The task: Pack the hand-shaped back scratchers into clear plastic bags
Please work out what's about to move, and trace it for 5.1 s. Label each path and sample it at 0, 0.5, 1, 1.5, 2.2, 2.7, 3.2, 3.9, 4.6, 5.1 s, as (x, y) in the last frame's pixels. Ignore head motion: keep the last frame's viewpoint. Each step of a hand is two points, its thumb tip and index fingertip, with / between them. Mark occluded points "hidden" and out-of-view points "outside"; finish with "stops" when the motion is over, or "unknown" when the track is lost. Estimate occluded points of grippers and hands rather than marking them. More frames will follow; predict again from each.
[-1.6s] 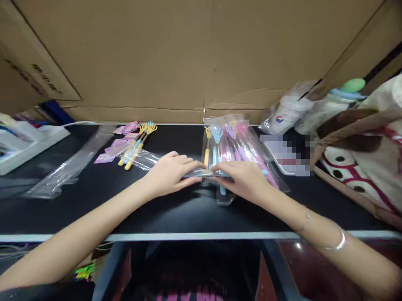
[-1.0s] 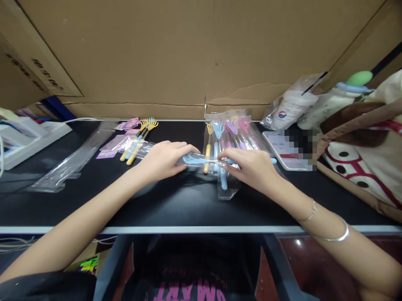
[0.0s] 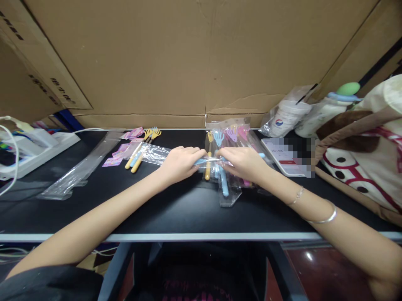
blue hand-shaped back scratcher: (221, 160) (219, 164) (216, 166) (216, 167) (219, 163) (217, 165) (215, 165) (214, 165) (205, 164) (200, 168)
clear plastic bag: (183, 159) (182, 160) (177, 163) (177, 165) (187, 162) (180, 165) (179, 166) (176, 167) (181, 165) (181, 168)
left hand: (198, 162)/(202, 158) (195, 164)/(200, 160) (197, 167)/(204, 163) (202, 169)/(205, 165) (200, 167)/(206, 155) (199, 168)/(206, 161) (200, 169)/(206, 162) (202, 170)/(208, 164) (194, 166)/(202, 161) (199, 169)/(205, 165)
right hand: (219, 162)/(220, 160) (220, 167)/(224, 164) (218, 168)/(223, 166) (219, 169)/(223, 166) (220, 165)/(223, 160) (219, 169)/(221, 161) (216, 171)/(217, 161) (217, 172)/(217, 163) (223, 167)/(225, 161) (217, 171)/(221, 164)

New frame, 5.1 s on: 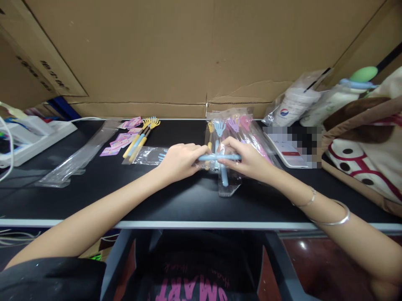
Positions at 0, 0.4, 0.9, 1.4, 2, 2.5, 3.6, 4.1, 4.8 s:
blue hand-shaped back scratcher: (200, 158) (194, 158) (200, 149) (197, 154) (189, 149) (185, 154) (191, 152) (198, 143) (206, 145)
clear plastic bag: (180, 158) (181, 157) (191, 151) (190, 154) (188, 150) (188, 155) (197, 151) (201, 142) (214, 136)
left hand: (199, 159)/(205, 155) (201, 159)/(207, 153) (199, 155)/(207, 147) (197, 155)/(206, 150) (194, 152)/(202, 147) (197, 156)/(207, 152) (199, 154)/(205, 143) (201, 146)/(203, 143) (214, 150)/(219, 151)
right hand: (218, 160)/(222, 154) (216, 162)/(213, 154) (223, 152)/(221, 149) (219, 158)/(219, 152) (227, 148)/(217, 143) (222, 157)/(213, 150) (227, 143)/(228, 144) (246, 123)/(240, 126) (242, 105)/(238, 107)

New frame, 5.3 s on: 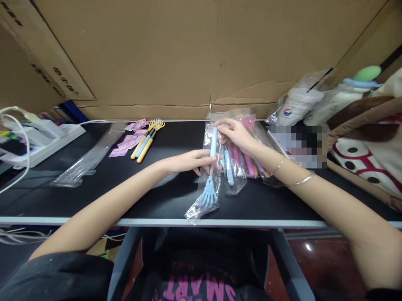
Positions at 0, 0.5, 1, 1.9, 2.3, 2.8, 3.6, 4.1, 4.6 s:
blue hand-shaped back scratcher: (212, 163) (211, 167) (210, 170) (210, 170) (209, 169) (207, 169) (204, 154) (220, 138) (202, 151)
clear plastic bag: (211, 166) (210, 169) (209, 172) (209, 173) (209, 171) (207, 172) (204, 154) (220, 138) (202, 149)
left hand: (219, 159)/(223, 161) (211, 134)/(212, 129) (205, 135)/(210, 135) (215, 140)/(212, 134) (214, 139)/(213, 136) (212, 135)/(213, 133) (224, 107)/(218, 101) (224, 134)/(215, 137) (205, 165)/(197, 165)
right hand: (214, 127)/(214, 126) (216, 132)/(214, 130) (220, 136)/(215, 137) (215, 137)/(215, 135) (215, 139)/(216, 135) (215, 139)/(216, 133) (223, 118)/(221, 106) (235, 132)/(233, 133) (209, 165)/(213, 170)

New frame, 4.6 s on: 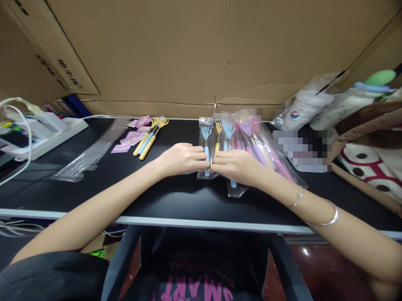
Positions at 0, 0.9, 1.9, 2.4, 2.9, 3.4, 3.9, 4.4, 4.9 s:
left hand: (208, 166)/(200, 165) (200, 162)/(201, 165) (197, 157)/(202, 152) (197, 158)/(206, 151) stops
right hand: (213, 166)/(217, 170) (213, 168)/(210, 171) (215, 168)/(213, 173) (216, 161)/(212, 167) (221, 154)/(219, 153) stops

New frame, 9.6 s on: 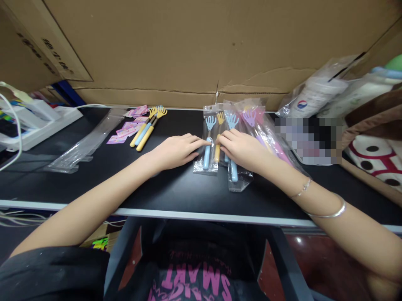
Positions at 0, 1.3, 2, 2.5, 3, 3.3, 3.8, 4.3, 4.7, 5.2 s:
blue hand-shaped back scratcher: (208, 143) (208, 143) (208, 143) (208, 143) (208, 143) (208, 143) (208, 143) (203, 141) (200, 143) (229, 126)
clear plastic bag: (208, 141) (208, 141) (208, 141) (208, 141) (208, 141) (208, 141) (208, 141) (203, 140) (200, 141) (229, 123)
left hand: (199, 152)/(209, 144) (199, 152)/(208, 143) (199, 152)/(208, 144) (199, 152)/(208, 144) (199, 152)/(208, 144) (200, 152)/(208, 144) (198, 151)/(208, 144) (189, 142)/(196, 141) (184, 138)/(185, 139) (184, 139)/(186, 141)
right hand: (221, 146)/(222, 146) (222, 147)/(222, 146) (221, 146)/(222, 146) (270, 104)/(269, 105) (296, 113)/(300, 120) (295, 112)/(298, 115) (227, 138)/(224, 138) (212, 139)/(204, 140) (197, 142)/(193, 142) (233, 123)/(225, 126)

